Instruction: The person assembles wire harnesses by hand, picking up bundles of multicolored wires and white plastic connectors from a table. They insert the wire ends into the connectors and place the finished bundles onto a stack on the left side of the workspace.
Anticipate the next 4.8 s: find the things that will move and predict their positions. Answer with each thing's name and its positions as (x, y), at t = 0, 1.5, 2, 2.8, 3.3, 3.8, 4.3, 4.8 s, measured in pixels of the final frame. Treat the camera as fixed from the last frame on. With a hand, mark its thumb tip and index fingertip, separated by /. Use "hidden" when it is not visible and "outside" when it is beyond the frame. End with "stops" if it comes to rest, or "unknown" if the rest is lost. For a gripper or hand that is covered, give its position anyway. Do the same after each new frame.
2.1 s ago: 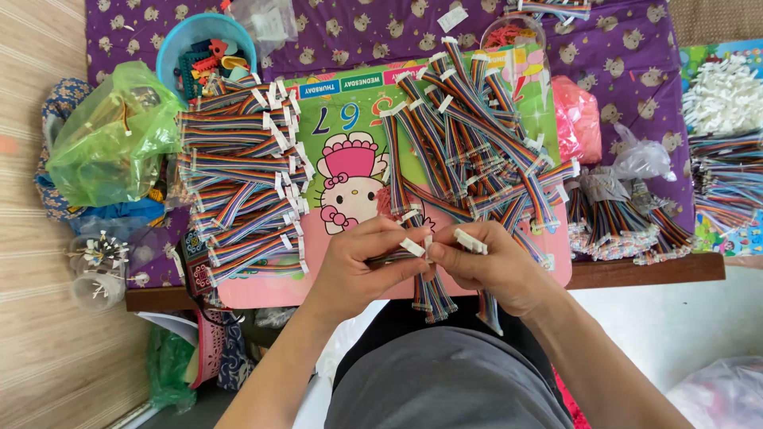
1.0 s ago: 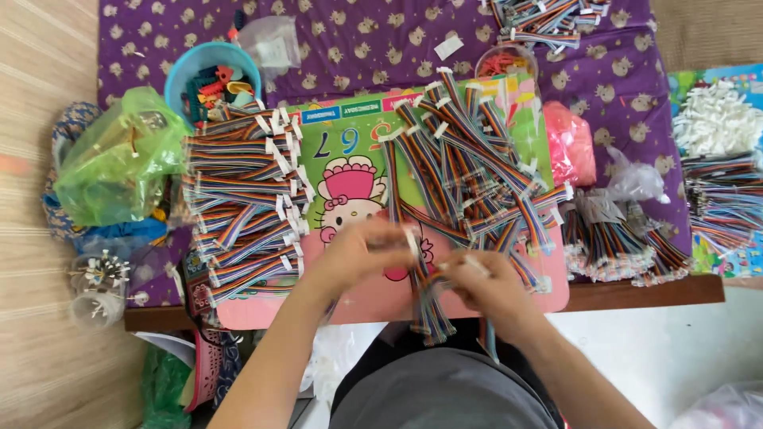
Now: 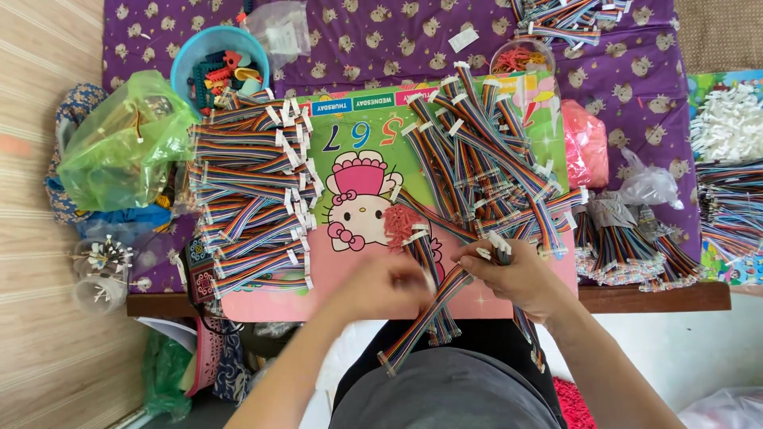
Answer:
bunch of rainbow ribbon cables: (516, 300) (496, 302) (496, 323) (509, 314) (505, 313) (498, 315) (520, 307) (486, 298)
rainbow ribbon cable with white connector: hidden (405, 277) (407, 299) (404, 294) (407, 299) (405, 298) hidden hidden
left hand: (429, 298)/(425, 286) (434, 279)/(437, 253) (437, 296)/(443, 266) (420, 294)/(434, 258) (419, 293)/(432, 263) (432, 294)/(439, 273) (430, 217)/(415, 208) (424, 160)/(414, 172)
right hand: (462, 261)/(457, 257) (446, 262)/(442, 247) (439, 278)/(440, 292) (444, 274)/(443, 286) (439, 279)/(436, 284) (429, 283)/(422, 288) (493, 258)/(484, 267) (465, 261)/(464, 263)

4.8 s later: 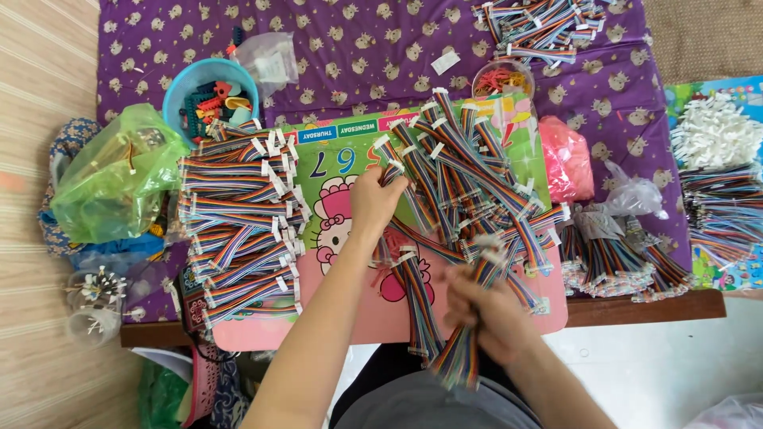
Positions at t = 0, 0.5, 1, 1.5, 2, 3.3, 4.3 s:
bunch of rainbow ribbon cables: (470, 317) (527, 276) (499, 300) (460, 303) (473, 319) (478, 338) (481, 296)
rainbow ribbon cable with white connector: (403, 191) (401, 276) (363, 272) (383, 305) (387, 327) (400, 340) hidden
left hand: (406, 180)/(397, 192) (414, 288)/(416, 270) (376, 277)/(368, 273) (408, 316)/(409, 289) (412, 323)/(416, 299) (426, 340)/(429, 312) (429, 291)/(418, 298)
right hand: (448, 280)/(447, 282) (476, 268)/(476, 263) (453, 300)/(453, 296) (412, 299)/(416, 290) (426, 317)/(428, 300) (427, 340)/(438, 353) (443, 270)/(439, 266)

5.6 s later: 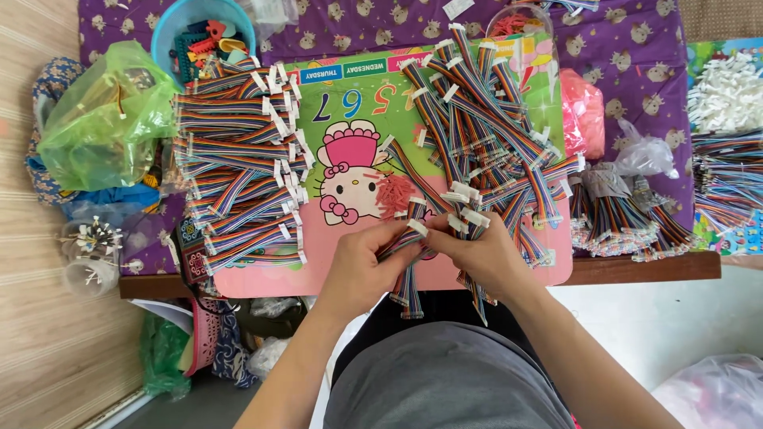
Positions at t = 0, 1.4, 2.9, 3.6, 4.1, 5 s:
bunch of rainbow ribbon cables: (472, 253) (490, 270) (487, 252) (486, 261) stops
rainbow ribbon cable with narrow end: hidden hidden hidden (388, 300) (386, 291) (391, 274)
left hand: (426, 251)/(425, 231) (417, 266)/(435, 244) (432, 249)/(429, 243) (427, 272)/(418, 289) (406, 263)/(409, 275) (330, 243)/(324, 236)
right hand: (416, 235)/(418, 233) (441, 253)/(441, 262) (436, 247)/(434, 238) (436, 255)/(438, 240) (432, 267)/(431, 252) (439, 256)/(435, 240)

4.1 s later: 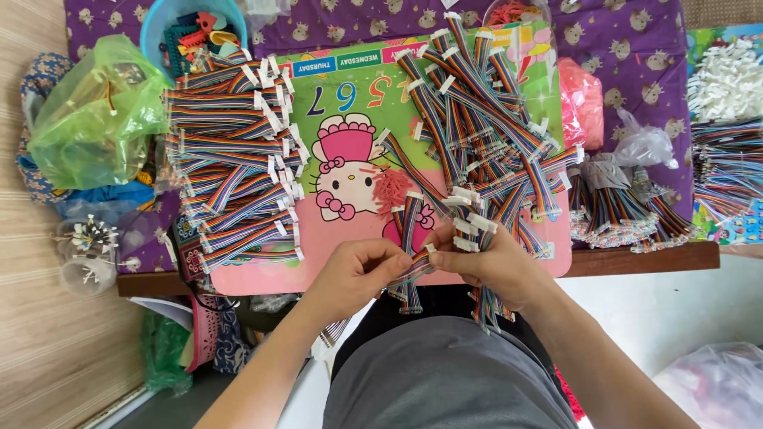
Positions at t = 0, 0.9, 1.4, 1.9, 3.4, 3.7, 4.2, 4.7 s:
bunch of rainbow ribbon cables: (482, 260) (481, 257) (454, 256) (408, 235) (220, 205) (207, 177) hidden hidden
rainbow ribbon cable with narrow end: (384, 286) (389, 269) (394, 300) hidden (409, 244) (392, 269) (409, 264) (402, 250)
left hand: (404, 257)/(407, 269) (327, 238)/(321, 231) (467, 235)/(468, 249) (375, 201)/(396, 211) (251, 188)/(247, 188) (208, 160)/(209, 156) (391, 242)/(380, 228) (409, 240)/(413, 216)
right hand: (430, 262)/(430, 246) (437, 251)/(433, 234) (425, 297)/(424, 275) (418, 280)/(412, 247) (451, 237)/(442, 221) (443, 241)/(436, 226) (442, 249)/(436, 236) (431, 239)/(426, 222)

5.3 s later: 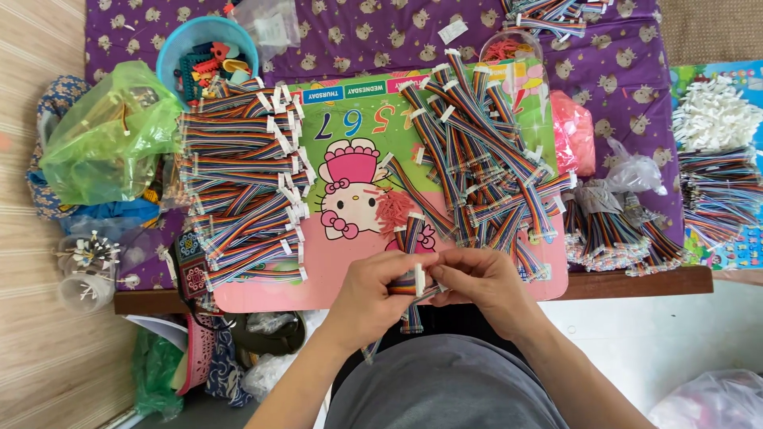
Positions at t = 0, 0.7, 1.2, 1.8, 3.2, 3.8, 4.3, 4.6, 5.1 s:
rainbow ribbon cable with narrow end: (403, 310) (409, 286) (426, 274) (418, 281) (417, 276) (400, 261) (405, 247) (404, 264) hidden
rainbow ribbon cables with white connectors: (396, 286) (389, 300) (394, 279) (389, 291) (481, 250) (487, 273) (474, 265) (473, 265) (475, 279)
left hand: (427, 281)/(436, 257) (425, 295)/(427, 273) (421, 296)/(426, 249) (422, 290)/(431, 261) (413, 287)/(406, 276) (381, 235)/(378, 225) (394, 242)/(398, 230) (408, 242)/(415, 228) (420, 267)/(421, 237)
right hand: (430, 271)/(427, 262) (430, 283)/(423, 280) (442, 272)/(433, 270) (438, 278)/(427, 280) (434, 232)/(436, 209) (433, 245)/(435, 245) (418, 229)/(417, 238) (415, 247)/(417, 249) (428, 246)/(426, 232)

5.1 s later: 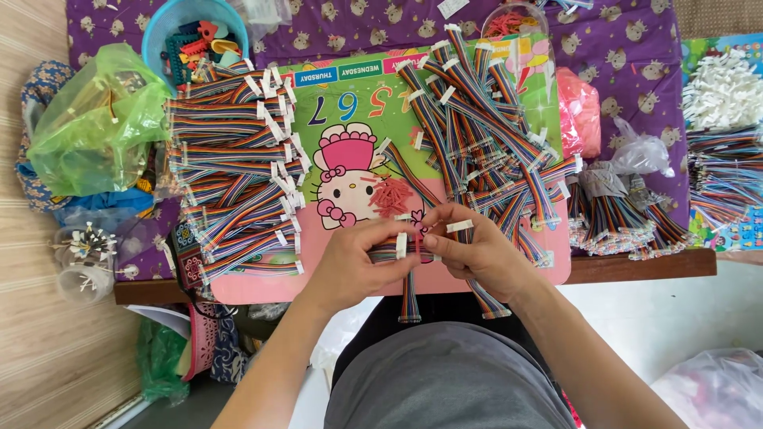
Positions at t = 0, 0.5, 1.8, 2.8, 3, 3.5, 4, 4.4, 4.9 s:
rainbow ribbon cable with narrow end: hidden hidden (437, 292) (430, 279) (428, 282) (415, 251) hidden hidden hidden
small bundle of rainbow ribbon cables: (408, 272) (408, 272) (408, 272) (359, 230) (364, 224) (382, 238) (364, 247) (364, 261) (362, 262)
rainbow ribbon cables with white connectors: (475, 274) (485, 272) (497, 278) (496, 267) (497, 259) (488, 263) (494, 280) (487, 297) (491, 290)
left hand: (418, 264)/(418, 232) (422, 258)/(424, 234) (422, 256)/(398, 247) (387, 224)/(393, 220) (386, 225)/(393, 211) (423, 245)/(430, 221) (417, 255)/(429, 228) (420, 259)/(431, 239) (428, 266)/(429, 231)
right hand: (425, 241)/(423, 226) (430, 246)/(429, 255) (467, 231)/(456, 238) (455, 235)/(460, 229) (458, 239)/(448, 231) (433, 223)/(432, 222) (433, 244)/(434, 243) (427, 245)/(425, 261) (440, 243)/(435, 252)

